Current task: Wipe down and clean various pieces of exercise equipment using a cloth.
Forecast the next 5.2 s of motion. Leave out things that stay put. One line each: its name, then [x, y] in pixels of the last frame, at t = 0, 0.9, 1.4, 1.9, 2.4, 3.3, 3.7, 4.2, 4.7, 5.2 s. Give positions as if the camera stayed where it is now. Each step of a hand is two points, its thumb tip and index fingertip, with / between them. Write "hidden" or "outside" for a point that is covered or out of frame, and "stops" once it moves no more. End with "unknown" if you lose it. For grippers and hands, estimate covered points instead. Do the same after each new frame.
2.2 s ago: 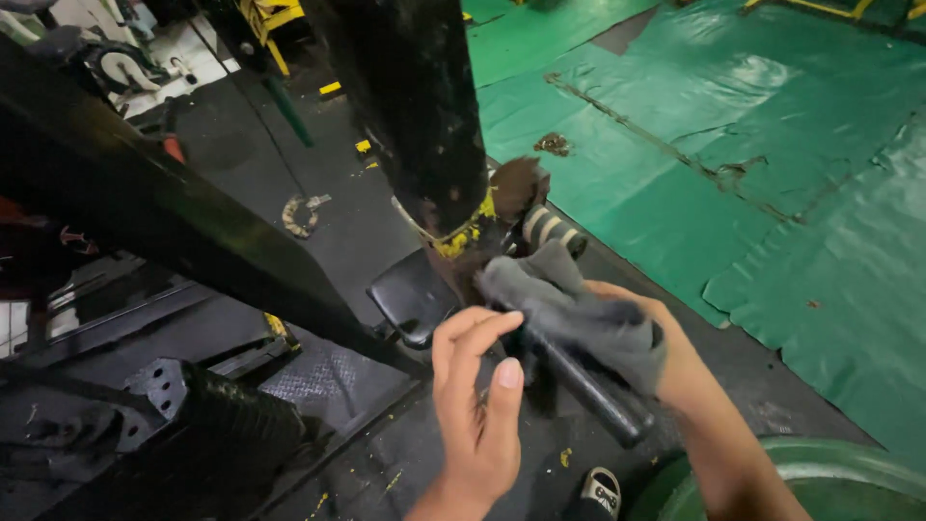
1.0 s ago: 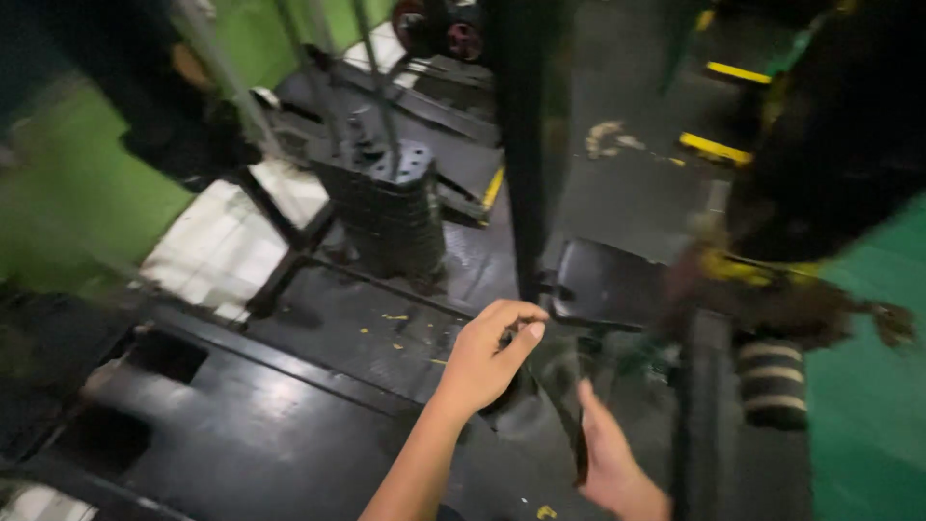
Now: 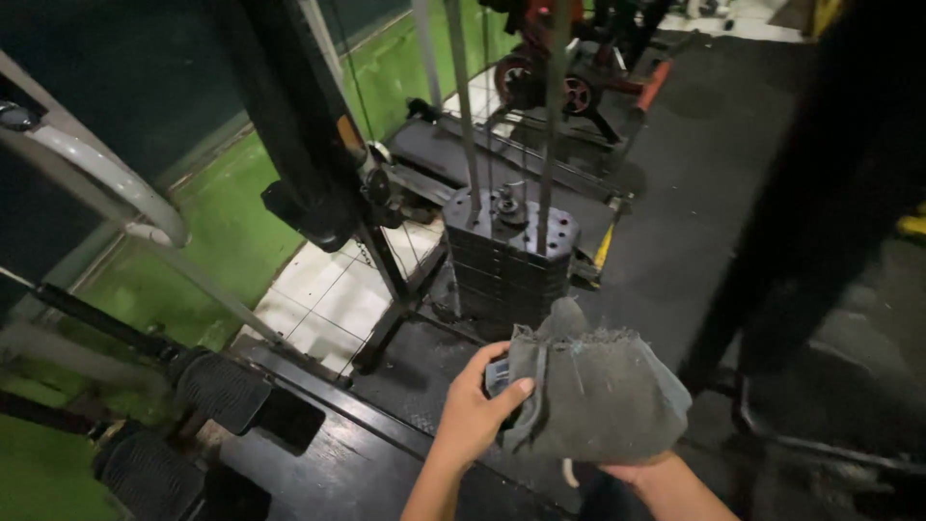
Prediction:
gray cloth: [593, 394] [589, 138] [637, 142] [597, 108] [676, 157] [730, 102] [800, 18] outside [744, 75] outside
left hand: [530, 379]/[517, 348] [538, 121]/[502, 101] [589, 134]/[601, 129] [584, 110]/[603, 122] [635, 116]/[654, 103] [662, 145]/[645, 94] [713, 38]/outside [726, 14]/outside [683, 69]/[700, 8] outside
right hand: [617, 368]/[581, 359] [614, 158]/[590, 152] [634, 183]/[639, 164] [624, 241]/[635, 246] [700, 216]/[759, 194] [675, 123]/[690, 77] [706, 83]/[757, 22] [705, 54]/outside [680, 129]/[706, 80] outside

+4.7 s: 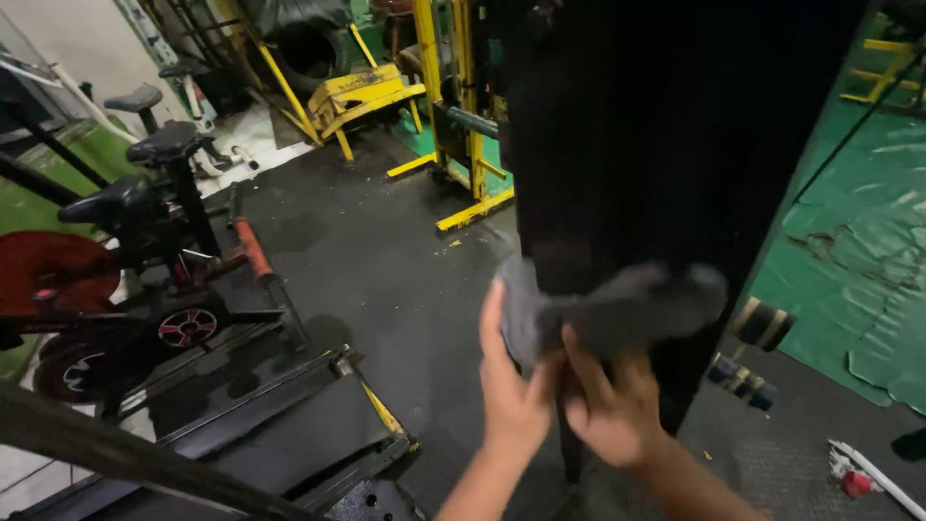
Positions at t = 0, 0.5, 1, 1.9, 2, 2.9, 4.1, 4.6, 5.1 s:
gray cloth: [608, 311] [667, 194] [600, 398] outside outside outside hidden hidden hidden
left hand: [554, 348]/[492, 284] [568, 274]/[508, 215] [579, 418]/[553, 391] outside outside outside unknown
right hand: [569, 372]/[568, 332] [560, 291]/[577, 238] [607, 448]/[581, 407] outside outside outside unknown

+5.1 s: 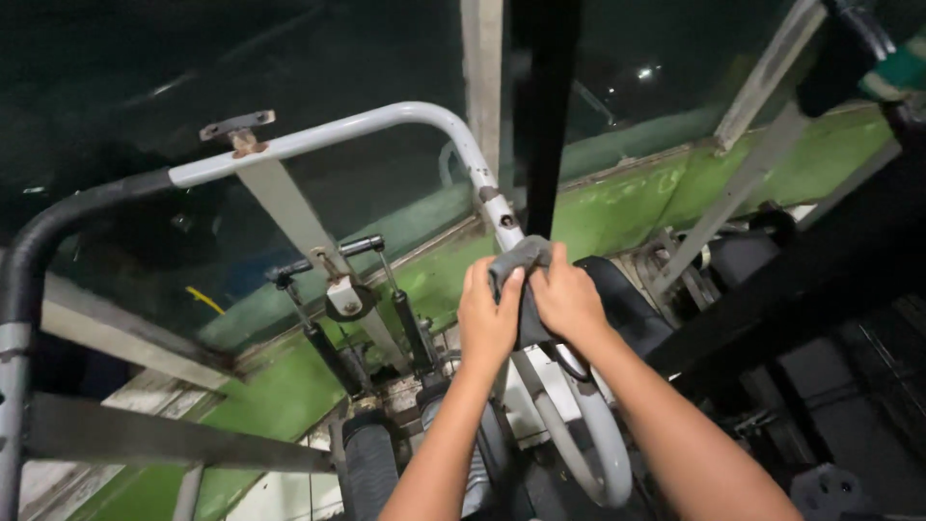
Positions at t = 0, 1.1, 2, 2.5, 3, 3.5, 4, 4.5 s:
gray cloth: [524, 278] [542, 304] [146, 413] [38, 476] [10, 409] [38, 408] [22, 468] [78, 365]
left hand: [517, 273]/[498, 263] [504, 368]/[487, 345] outside/[23, 499] outside/[3, 518] outside outside [18, 520]/outside [31, 424]/outside
right hand: [534, 273]/[553, 256] [545, 321]/[515, 272] [180, 406]/[129, 371] [32, 492]/outside [20, 439]/outside [31, 423]/[8, 411] [87, 493]/[51, 477] [114, 349]/[85, 325]

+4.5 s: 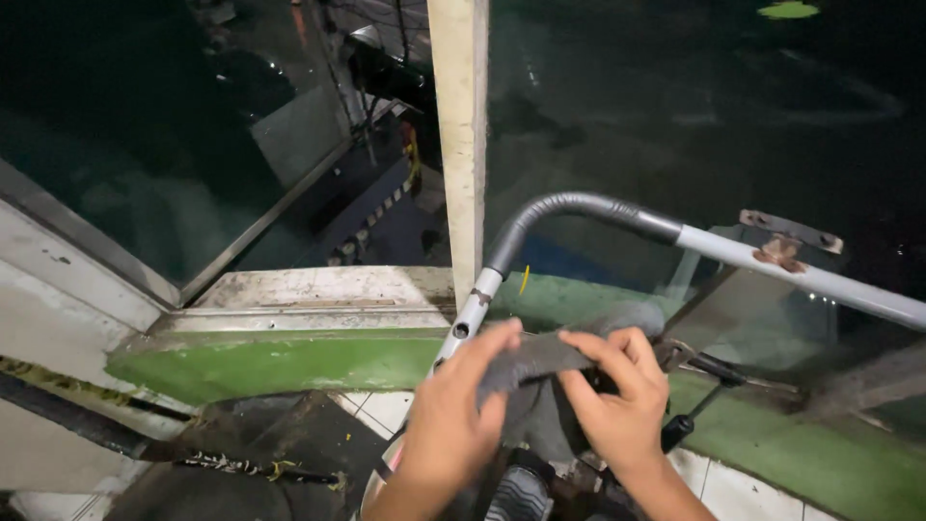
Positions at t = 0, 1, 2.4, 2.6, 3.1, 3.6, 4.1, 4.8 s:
gray cloth: [550, 373] [583, 208] [891, 286] [901, 308] [867, 301] [880, 314] outside [846, 320]
left hand: [494, 394]/[510, 325] [551, 238]/[568, 179] [867, 341]/[911, 286] [905, 324]/outside outside outside [918, 333]/outside [832, 308]/[838, 294]
right hand: [563, 367]/[568, 336] [571, 211]/[588, 180] [884, 331]/outside [920, 323]/outside outside outside outside [859, 344]/[854, 317]

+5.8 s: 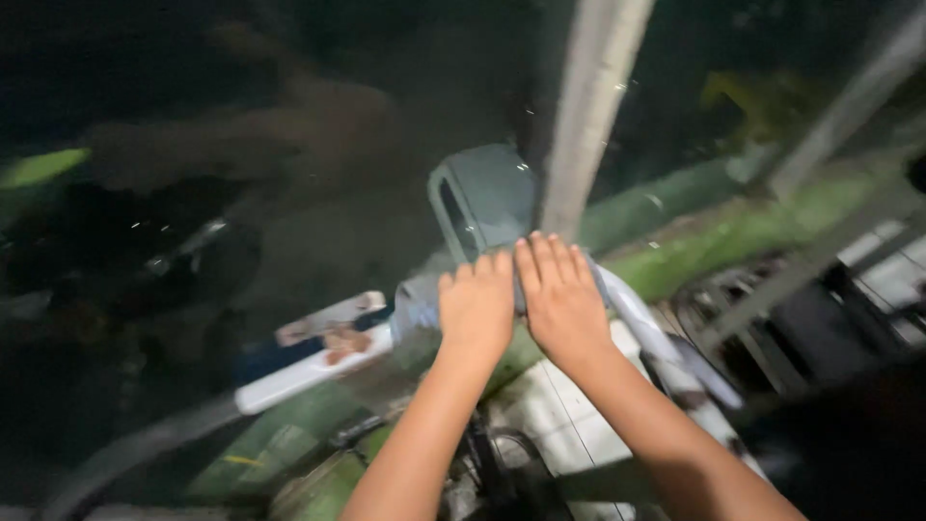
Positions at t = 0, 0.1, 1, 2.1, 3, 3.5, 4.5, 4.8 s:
gray cloth: [492, 292] [513, 277] [655, 446] outside outside [884, 331] [784, 397] [799, 470]
left hand: [507, 301]/[499, 267] [538, 281]/[539, 251] [630, 485]/[651, 427] outside outside/[818, 285] outside/[845, 248] [816, 440]/[729, 333] outside/[702, 427]
right hand: [527, 304]/[520, 247] [564, 297]/[567, 247] outside/[667, 456] outside outside [906, 355]/outside [783, 422]/[788, 364] outside/[860, 481]

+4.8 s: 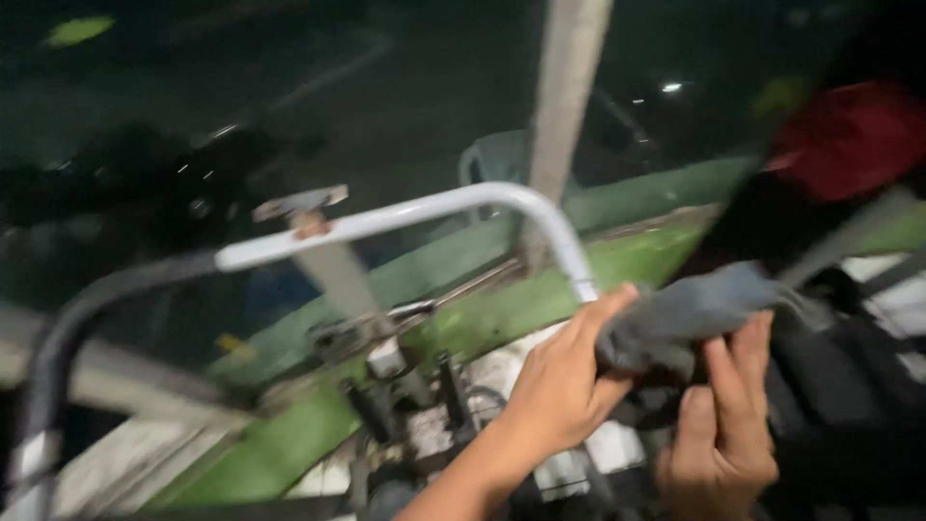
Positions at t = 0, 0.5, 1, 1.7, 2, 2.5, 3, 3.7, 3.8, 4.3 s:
gray cloth: [687, 318] outside outside outside outside outside outside outside outside outside
left hand: [632, 367]/[617, 283] outside/[212, 509] outside outside outside outside outside outside outside outside
right hand: [699, 375]/[731, 324] [327, 480]/[280, 438] outside outside outside outside outside outside outside outside

